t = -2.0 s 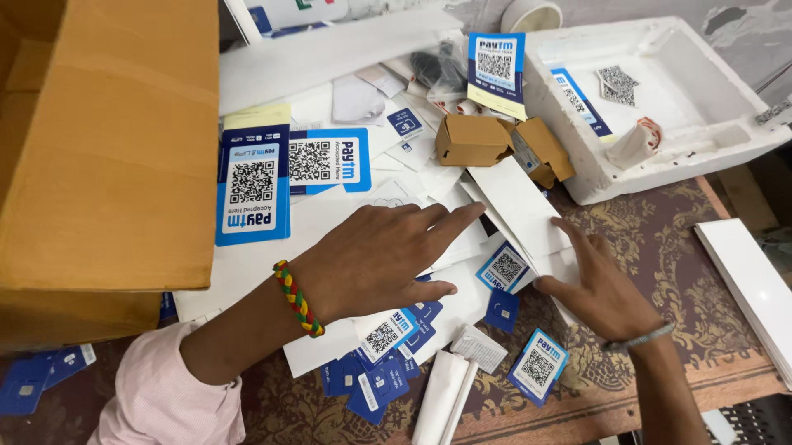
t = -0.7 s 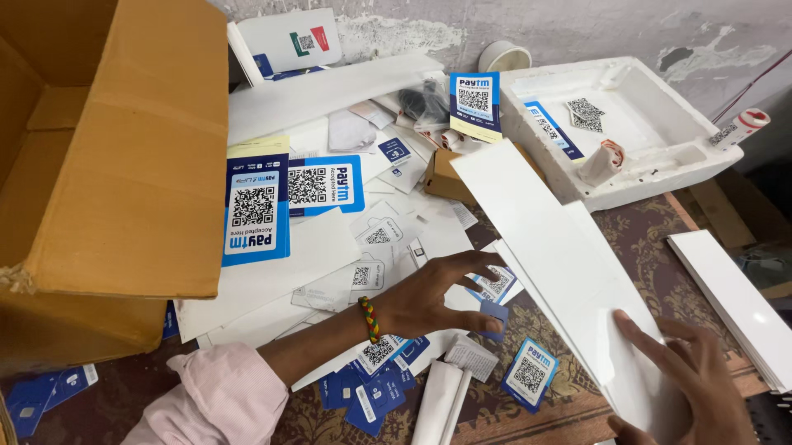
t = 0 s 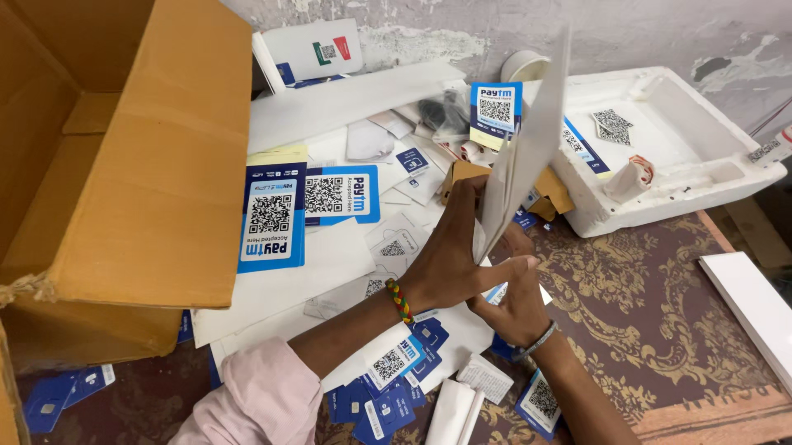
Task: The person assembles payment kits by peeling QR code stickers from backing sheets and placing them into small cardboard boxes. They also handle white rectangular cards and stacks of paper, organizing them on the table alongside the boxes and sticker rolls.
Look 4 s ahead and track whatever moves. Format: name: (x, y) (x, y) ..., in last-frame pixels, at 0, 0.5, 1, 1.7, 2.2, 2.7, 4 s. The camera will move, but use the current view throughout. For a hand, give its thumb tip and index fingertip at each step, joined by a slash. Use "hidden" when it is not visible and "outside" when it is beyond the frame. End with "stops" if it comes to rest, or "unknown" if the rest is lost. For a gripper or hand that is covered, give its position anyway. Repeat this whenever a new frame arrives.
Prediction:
stack of long white paper strips: (522, 155) (492, 199) (484, 209) (478, 232) (475, 233) (475, 235) (780, 323)
left hand: (526, 265)/(500, 181) (521, 267)/(498, 189) (524, 269)/(495, 158) (519, 253)/(503, 182) (516, 251)/(497, 187) (508, 247)/(490, 190) (504, 314)/(521, 271)
right hand: (466, 293)/(490, 228) (464, 292)/(474, 260) (461, 291)/(477, 252) (466, 294)/(491, 223) (464, 295)/(486, 231) (461, 296)/(485, 229) (749, 345)/outside

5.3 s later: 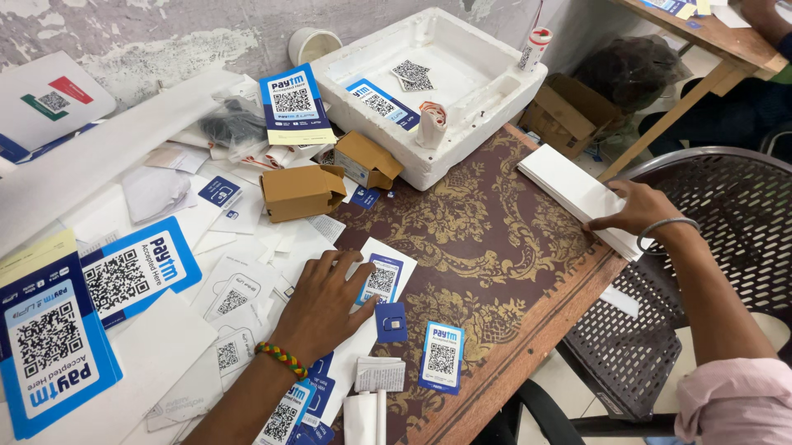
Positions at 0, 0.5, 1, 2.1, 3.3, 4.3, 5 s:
small blue Paytm QR card: (380, 281) (380, 281) (380, 281) (367, 259) (383, 252) (384, 246) (375, 259)
left hand: (374, 301)/(367, 267) (375, 301)/(368, 268) (380, 309)/(369, 271) (360, 285)/(360, 251) (360, 277)/(359, 237) (347, 261)/(338, 237) (353, 263)/(346, 244)
right hand: (587, 229)/(612, 187) (589, 227)/(609, 188) (485, 293)/(491, 233) (378, 286)/(386, 236) (400, 251)/(402, 230) (416, 236)/(410, 230) (403, 246)/(399, 240)

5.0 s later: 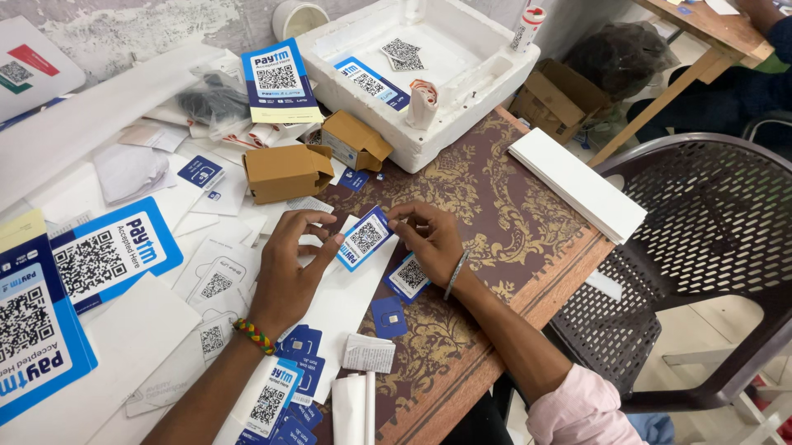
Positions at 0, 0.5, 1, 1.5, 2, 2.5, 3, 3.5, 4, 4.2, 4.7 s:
small blue Paytm QR card: (364, 239) (363, 232) (368, 235) (364, 236) (378, 230) (363, 238) (400, 260) (363, 76) stops
small brown cardboard box: (287, 173) (287, 173) (287, 173) (287, 173) (287, 173) (287, 173) (287, 173) (287, 173) (287, 173) (287, 173) (300, 197)
left hand: (341, 240)/(334, 221) (343, 249)/(344, 235) (358, 265)/(361, 238) (358, 268)/(360, 238) (366, 272)/(359, 228) (348, 257)/(347, 236) (350, 268)/(355, 236) (335, 237)/(322, 217) (351, 252)/(332, 214) (298, 214)/(257, 163) (300, 232)/(251, 178)
right hand: (393, 224)/(389, 218) (393, 219)/(391, 214) (381, 237)/(385, 208) (370, 278)/(377, 203) (368, 265)/(397, 195) (386, 237)/(381, 227) (399, 228)/(411, 247) (406, 196)/(389, 195) (360, 233)/(364, 183) (328, 207)/(333, 133) (326, 212)/(340, 168)

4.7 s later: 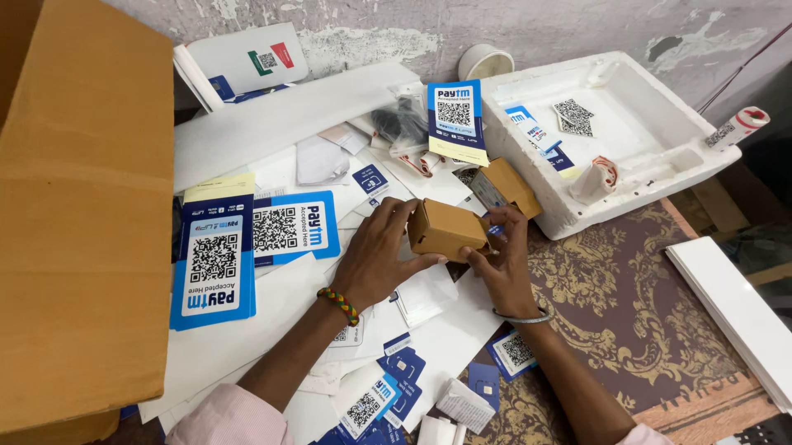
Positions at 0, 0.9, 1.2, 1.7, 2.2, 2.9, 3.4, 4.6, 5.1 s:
small brown cardboard box: (448, 230) (698, 157) (669, 170) (650, 156) (646, 158) (640, 157) (667, 156) (530, 243) (530, 250)
left hand: (439, 263)/(415, 201) (457, 282)/(434, 260) (453, 283)/(433, 261) (449, 282)/(432, 261) (449, 280)/(435, 259) (458, 272)/(446, 245) (504, 279)/(489, 265) (529, 268)/(534, 212) (531, 265)/(530, 220)
right hand: (464, 251)/(491, 214) (709, 145)/(761, 119) (668, 166)/(734, 147) (623, 164)/(689, 124) (616, 169)/(664, 135) (608, 168)/(659, 133) (631, 163)/(694, 128) (534, 269)/(553, 235) (543, 268)/(567, 236)

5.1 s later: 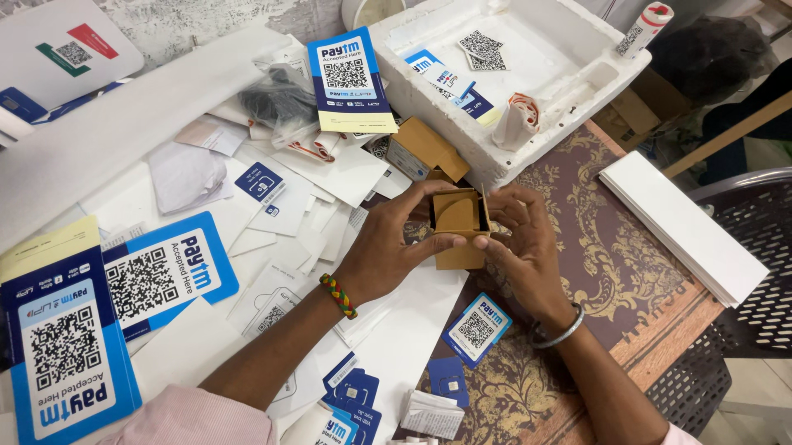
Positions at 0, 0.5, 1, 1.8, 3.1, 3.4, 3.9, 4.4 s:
left hand: (463, 244)/(452, 190) (464, 252)/(452, 197) (461, 252)/(459, 210) (453, 246)/(454, 211) (451, 248)/(454, 214) (447, 233)/(445, 202) (447, 237)/(445, 206) (451, 240)/(446, 199)
right hand: (478, 240)/(497, 197) (485, 235)/(491, 202) (488, 231)/(482, 206) (478, 246)/(466, 207) (464, 248)/(464, 214) (455, 248)/(458, 209) (457, 247)/(457, 216) (459, 262)/(467, 204)

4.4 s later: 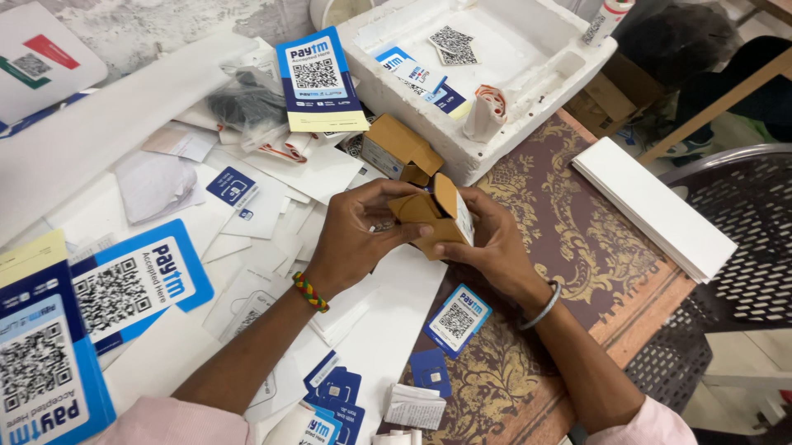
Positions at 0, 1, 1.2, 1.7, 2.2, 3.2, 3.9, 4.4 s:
small brown cardboard box: (434, 219) (623, 52) (571, 46) (530, 65) (524, 72) (519, 79) stops
left hand: (426, 231)/(420, 192) (440, 253)/(448, 199) (435, 255)/(443, 204) (437, 257)/(445, 213) (437, 257)/(444, 218) (442, 259)/(446, 220) (439, 264)/(445, 228) (526, 143)/(485, 37)
right hand: (437, 252)/(441, 195) (611, 55)/outside (555, 67)/(597, 1) (511, 86)/(538, 25) (506, 99)/(529, 33) (504, 95)/(512, 50) (520, 58)/(506, 63) (545, 39)/(520, 61)

